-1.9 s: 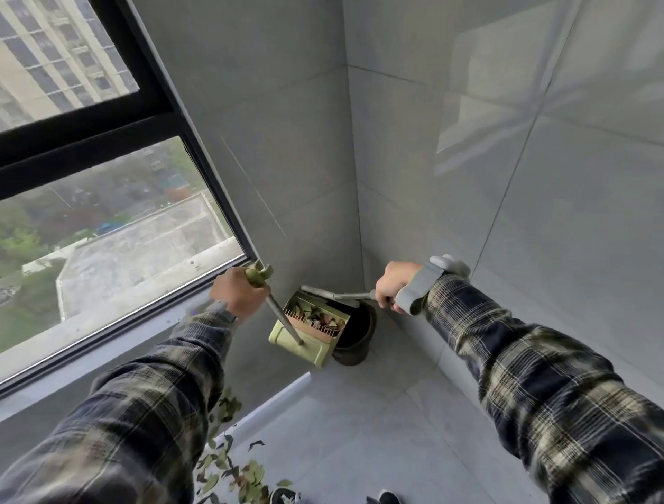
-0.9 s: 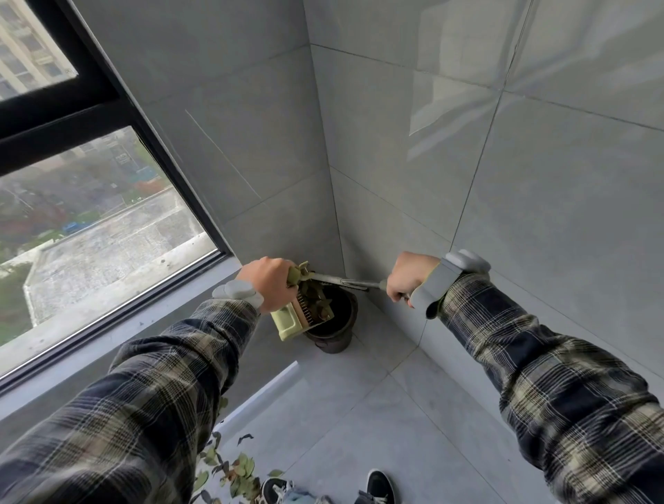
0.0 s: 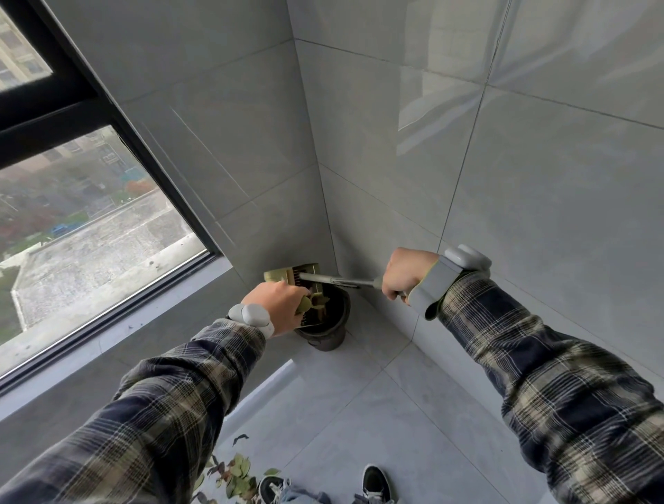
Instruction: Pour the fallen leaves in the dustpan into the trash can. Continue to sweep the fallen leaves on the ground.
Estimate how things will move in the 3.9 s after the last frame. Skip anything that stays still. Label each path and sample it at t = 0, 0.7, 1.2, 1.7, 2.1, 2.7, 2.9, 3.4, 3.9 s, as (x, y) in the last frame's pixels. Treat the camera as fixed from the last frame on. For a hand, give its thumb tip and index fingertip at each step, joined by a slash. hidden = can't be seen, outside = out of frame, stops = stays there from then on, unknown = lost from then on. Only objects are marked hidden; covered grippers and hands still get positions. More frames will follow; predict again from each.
green long-handled dustpan: (294, 283) (291, 283) (291, 280) (299, 283) (298, 279) (291, 290) (286, 294) (212, 442) outside
grey-green broom: (338, 281) (346, 288) (353, 284) (350, 284) (352, 285) (346, 297) (352, 305) (297, 402) outside
left hand: (299, 305)/(301, 305) (297, 309)/(297, 310) (296, 307)/(298, 307) (306, 315)/(308, 315) (303, 313)/(306, 310) (291, 324)/(293, 323) (287, 319)/(295, 317) (173, 412)/(175, 410) outside
right hand: (387, 293)/(386, 284) (406, 299)/(411, 297) (419, 298)/(422, 293) (413, 298)/(415, 293) (415, 301)/(419, 297) (407, 310)/(405, 303) (417, 318)/(420, 310) (370, 449)/(374, 434) outside

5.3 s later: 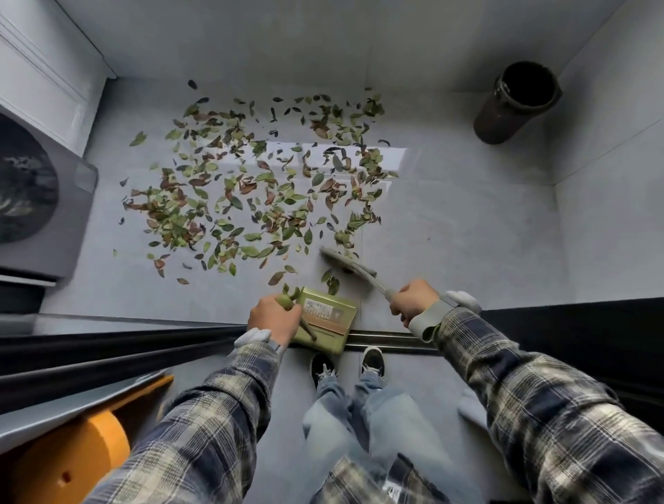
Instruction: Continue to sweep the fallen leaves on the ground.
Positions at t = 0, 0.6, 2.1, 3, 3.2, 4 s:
green long-handled dustpan: (323, 321) (320, 312) (328, 295) (325, 287) (327, 283) (326, 281)
grey-green broom: (355, 267) (344, 251) (347, 281) (345, 270) (348, 259) (345, 262)
left hand: (297, 308)/(295, 319) (301, 314)/(299, 319) (317, 304)/(315, 307) (316, 295)/(313, 293) (316, 292)/(315, 292) (319, 289)/(316, 291)
right hand: (390, 308)/(395, 309) (383, 297)/(382, 298) (395, 310)/(393, 309) (386, 297)/(387, 296) (394, 282)/(395, 279) (388, 286)/(388, 285)

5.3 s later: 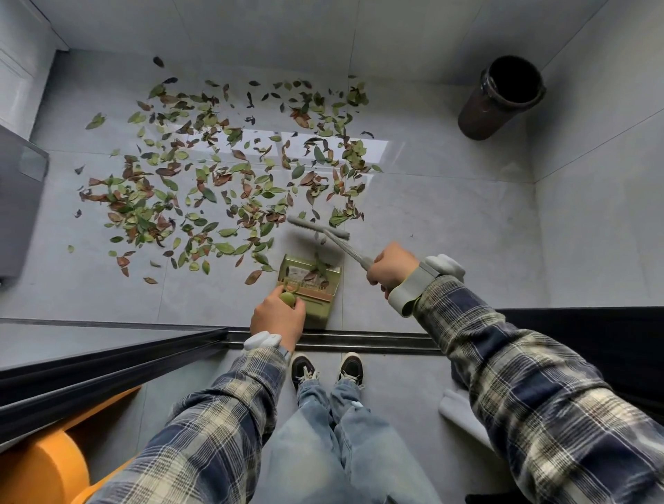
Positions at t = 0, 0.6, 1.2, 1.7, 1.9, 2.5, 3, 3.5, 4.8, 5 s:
green long-handled dustpan: (308, 289) (307, 286) (306, 284) (301, 287) (310, 271) (348, 211) (350, 196) (340, 188) (340, 180) (340, 180)
grey-green broom: (330, 236) (326, 257) (322, 263) (329, 264) (333, 238) (374, 157) (367, 137) (356, 162) (360, 128) (357, 151)
left hand: (297, 297)/(293, 297) (296, 294)/(292, 291) (296, 289)/(293, 291) (292, 293)/(289, 295) (298, 273)/(295, 279) (329, 211)/(323, 215) (331, 208)/(327, 214) (329, 201)/(324, 206) (329, 189)/(325, 194) (329, 189)/(325, 194)
right hand: (373, 279)/(373, 280) (381, 272)/(385, 270) (371, 296)/(374, 295) (394, 293)/(398, 291) (394, 280)/(395, 279) (410, 192)/(410, 194) (404, 186)/(403, 192) (399, 190)/(398, 193) (398, 170)/(396, 175) (395, 183)/(394, 188)

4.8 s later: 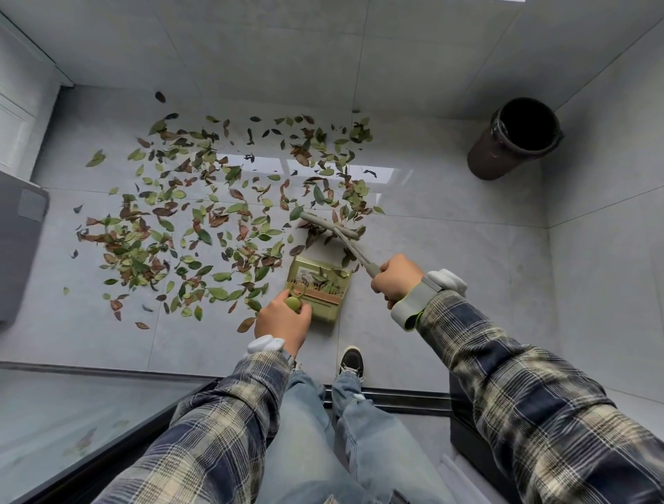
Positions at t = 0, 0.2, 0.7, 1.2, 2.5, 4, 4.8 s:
green long-handled dustpan: (316, 290) (316, 289) (319, 291) (319, 291) (325, 310) (318, 285) (317, 281)
grey-green broom: (339, 234) (335, 259) (340, 256) (344, 245) (342, 270) (338, 241) (335, 229)
left hand: (303, 301)/(299, 306) (303, 302)/(299, 306) (304, 302)/(300, 306) (304, 302)/(298, 305) (311, 325)/(299, 314) (304, 293)/(301, 296) (304, 289)/(299, 295)
right hand: (379, 285)/(378, 287) (375, 300)/(375, 302) (388, 294)/(387, 291) (376, 298)/(378, 301) (386, 306)/(392, 305) (379, 286)/(381, 289) (373, 276)/(373, 280)

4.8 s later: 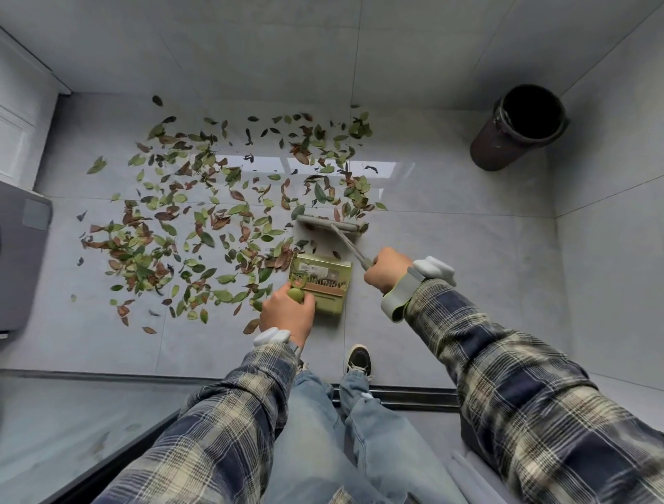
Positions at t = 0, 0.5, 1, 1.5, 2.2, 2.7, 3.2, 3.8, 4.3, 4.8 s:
green long-handled dustpan: (319, 284) (321, 284) (318, 291) (305, 297) (350, 248) (365, 217) (346, 201) stops
grey-green broom: (335, 230) (341, 253) (331, 278) (339, 264) (382, 207) (384, 180) (366, 142) (361, 172) (371, 124) (363, 170)
left hand: (305, 292)/(301, 299) (306, 292)/(302, 299) (303, 293)/(299, 301) (287, 302)/(284, 307) (324, 247)/(319, 259) (337, 225)/(335, 232) (323, 218)/(319, 227) stops
right hand: (375, 276)/(376, 281) (401, 267)/(403, 268) (384, 299)/(387, 297) (406, 305)/(409, 302) (427, 261)/(430, 262) (421, 228)/(424, 228) (405, 184)/(404, 189) (410, 194)/(410, 197) (406, 175)/(405, 182) (415, 184)/(418, 184)

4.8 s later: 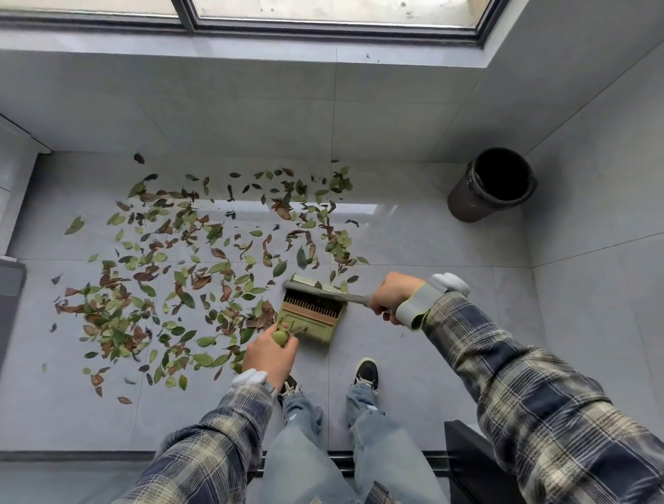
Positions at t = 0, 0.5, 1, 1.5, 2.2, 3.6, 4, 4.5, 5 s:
grey-green broom: (327, 294) (331, 236) (328, 287) (337, 243) (339, 252) (330, 290) (327, 285) (337, 280) (335, 312)
right hand: (378, 309)/(381, 310) (371, 290)/(371, 292) (381, 300)/(383, 302) (374, 299)/(373, 301) (380, 303)/(379, 305) (383, 310)/(385, 311) (371, 327)/(373, 324) (391, 299)/(392, 300) (387, 335)/(389, 333)

